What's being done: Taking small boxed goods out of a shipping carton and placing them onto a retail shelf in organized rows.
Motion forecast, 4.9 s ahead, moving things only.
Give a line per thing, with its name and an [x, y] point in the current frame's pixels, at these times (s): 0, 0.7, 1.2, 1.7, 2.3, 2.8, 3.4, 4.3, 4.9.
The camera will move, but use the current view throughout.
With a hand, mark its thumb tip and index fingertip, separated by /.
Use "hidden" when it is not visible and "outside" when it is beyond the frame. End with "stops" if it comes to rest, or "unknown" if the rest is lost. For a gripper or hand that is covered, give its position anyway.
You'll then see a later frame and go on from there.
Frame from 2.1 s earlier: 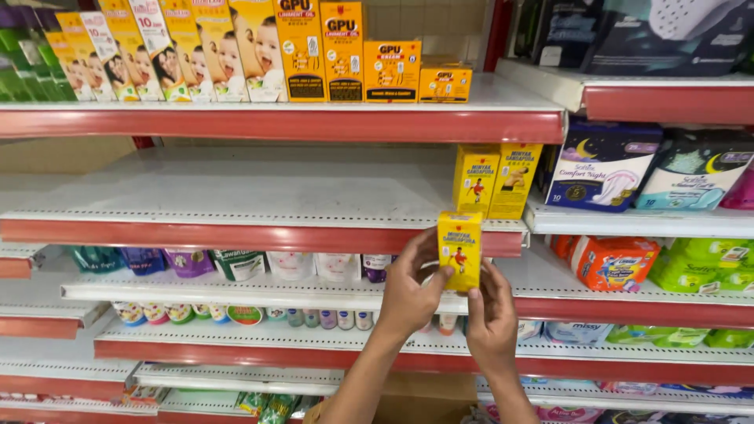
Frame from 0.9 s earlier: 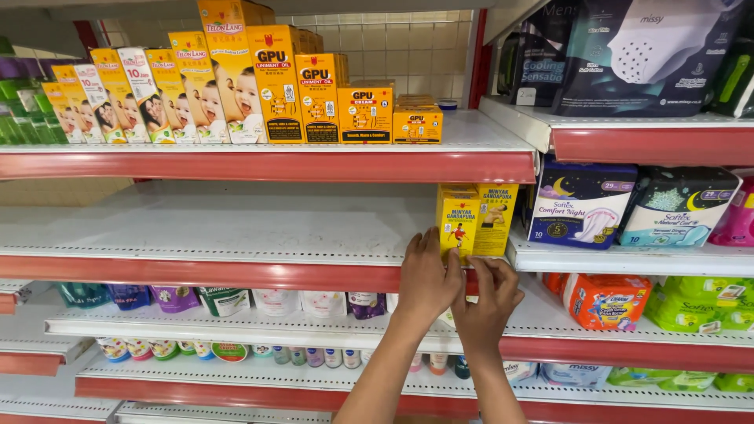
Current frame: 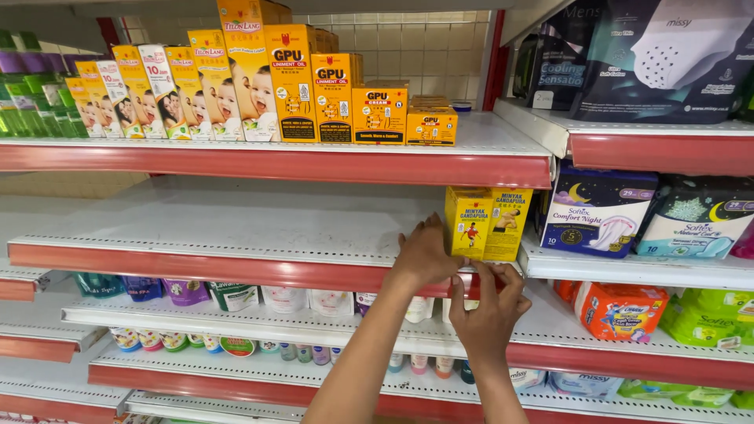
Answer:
yellow Minyak Gandapura box: [470, 225] [471, 221] [452, 244] stops
left hand: [464, 260]/[450, 229] [467, 259]/[460, 216] [452, 237]/[432, 191] outside outside outside outside outside outside
right hand: [454, 282]/[477, 262] [455, 279]/[474, 258] [454, 294]/[476, 271] outside outside outside outside outside outside

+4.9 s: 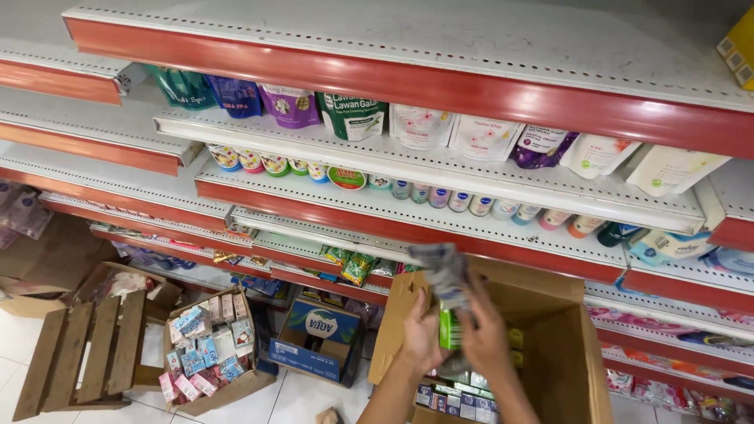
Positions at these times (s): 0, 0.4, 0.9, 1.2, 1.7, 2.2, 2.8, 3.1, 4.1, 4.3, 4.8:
green medicated oil box: [449, 329] [447, 335] [440, 298] [433, 311] [410, 309] [402, 283] [399, 263] [409, 261] [494, 238] [550, 188] [664, 51]
checkered cloth: [445, 283] [446, 296] [456, 325] [438, 285] [427, 292] [465, 309] [441, 309] [446, 324] [578, 345] stops
left hand: [418, 286]/[466, 290] [416, 302]/[442, 289] [425, 274]/[419, 265] [414, 273]/[436, 263] [389, 280]/[424, 277] [405, 286]/[405, 253] [361, 255]/[400, 243] [385, 247]/[427, 239] [460, 211]/[502, 203] [519, 170]/[525, 153] [672, 46]/[658, 19]
right hand: [466, 311]/[469, 276] [458, 323]/[450, 291] [482, 322]/[471, 302] [452, 279]/[442, 260] [438, 294]/[434, 272] [486, 283]/[465, 279] [481, 273]/[462, 263] [499, 307]/[474, 295] [489, 290]/[512, 249] [524, 236]/[566, 206] [703, 126]/[742, 119]

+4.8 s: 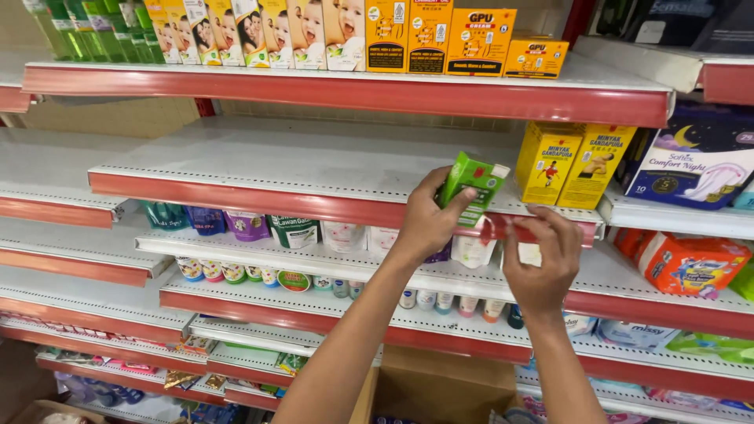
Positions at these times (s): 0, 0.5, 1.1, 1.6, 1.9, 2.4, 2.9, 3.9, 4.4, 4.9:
green medicated oil box: [472, 188] [487, 161] [495, 160] [495, 159] [494, 167] hidden hidden hidden hidden hidden
green medicated oil box: hidden hidden hidden hidden hidden hidden hidden outside outside [433, 376]
brown cardboard shipping carton: [438, 391] [438, 391] [438, 391] [438, 391] [438, 391] outside outside outside outside outside
left hand: [472, 186]/[467, 172] [492, 173]/[481, 151] [491, 182]/[472, 157] [490, 180]/[474, 159] [489, 186]/[467, 144] [375, 399]/[368, 374] [356, 405]/[352, 382] [368, 405]/[363, 383] [368, 407]/[363, 385] [365, 398]/[352, 382]
right hand: [509, 229]/[520, 224] [539, 218]/[554, 203] [526, 217]/[552, 194] [528, 215]/[550, 191] [531, 229]/[555, 207] outside outside outside outside outside

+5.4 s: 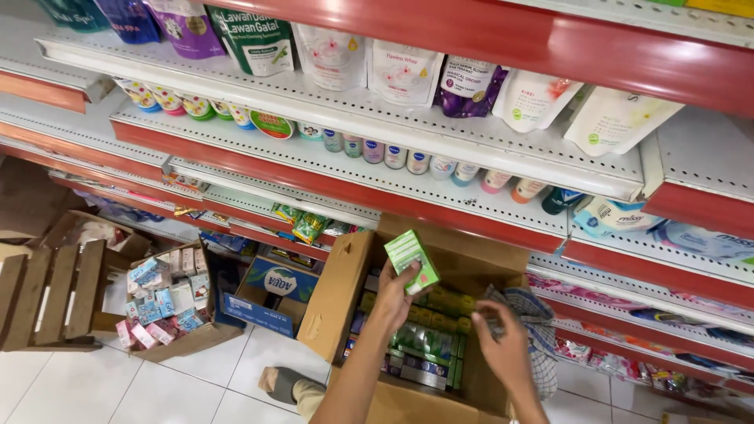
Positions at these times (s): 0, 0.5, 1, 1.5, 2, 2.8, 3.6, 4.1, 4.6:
green medicated oil box: [411, 261] [413, 272] [388, 294] [365, 280] [363, 286] [410, 301] [356, 242] [394, 259] [444, 237]
checkered cloth: [530, 330] [507, 314] [390, 246] [365, 227] [360, 234] [398, 252] [419, 300] [518, 317] [533, 322]
left hand: [415, 263]/[411, 250] [418, 278]/[383, 227] [363, 237]/[382, 224] [348, 243]/[360, 232] [359, 245]/[354, 223] [409, 256]/[418, 245] [365, 235]/[354, 217] [368, 234]/[400, 220] [457, 229]/[428, 208]
right hand: [475, 318]/[479, 305] [519, 339]/[521, 303] [406, 274]/[411, 247] [387, 248]/[386, 231] [385, 258]/[377, 238] [436, 250]/[418, 249] [431, 313]/[431, 301] [489, 349]/[498, 327] [448, 279]/[469, 255]

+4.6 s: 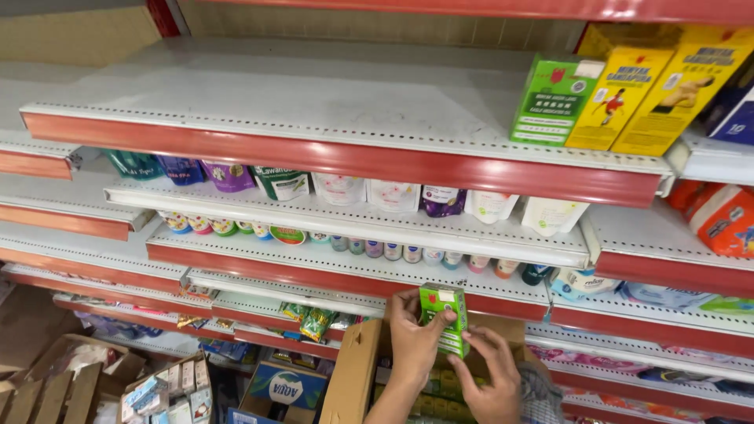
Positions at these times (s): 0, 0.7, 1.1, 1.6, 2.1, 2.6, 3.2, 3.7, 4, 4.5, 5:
green medicated oil box: [444, 318] [547, 127] [543, 120] [541, 111] [542, 111] [538, 108] [539, 102] [541, 98] stops
left hand: [454, 309]/[427, 292] [516, 153]/[517, 115] [526, 142]/[512, 96] [527, 156]/[496, 105] [526, 147]/[492, 112] [507, 145]/[491, 109] [509, 141]/[491, 105] [510, 139]/[489, 113] [510, 135]/[490, 111] [510, 132]/[491, 126] [507, 129]/[495, 131]
right hand: [453, 359]/[468, 333] [542, 171]/[567, 155] [541, 165]/[554, 150] [536, 166]/[554, 151] [534, 168]/[550, 154] [531, 170]/[548, 153] [522, 166]/[545, 148] [519, 167]/[543, 145] stops

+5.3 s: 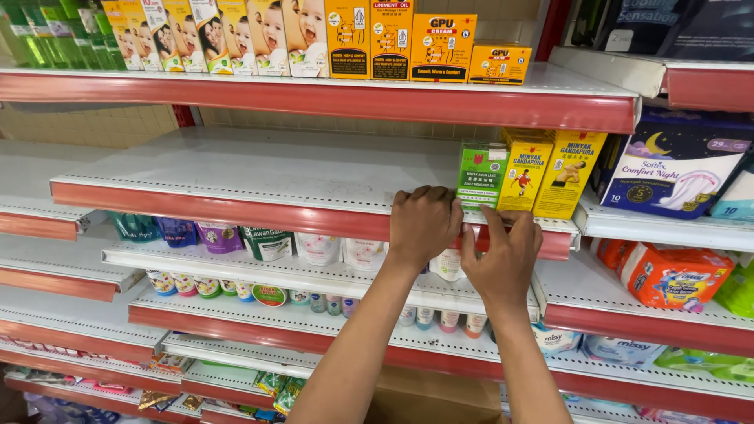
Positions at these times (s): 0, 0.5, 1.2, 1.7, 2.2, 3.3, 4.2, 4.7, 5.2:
brown cardboard shipping carton: [430, 398] [430, 398] outside outside outside outside stops
left hand: [457, 200]/[449, 201] [413, 300]/[413, 276] outside/[349, 398] outside/[346, 399] outside/[348, 401] outside outside stops
right hand: [467, 229]/[482, 209] [493, 329]/[501, 314] outside outside outside outside outside outside outside

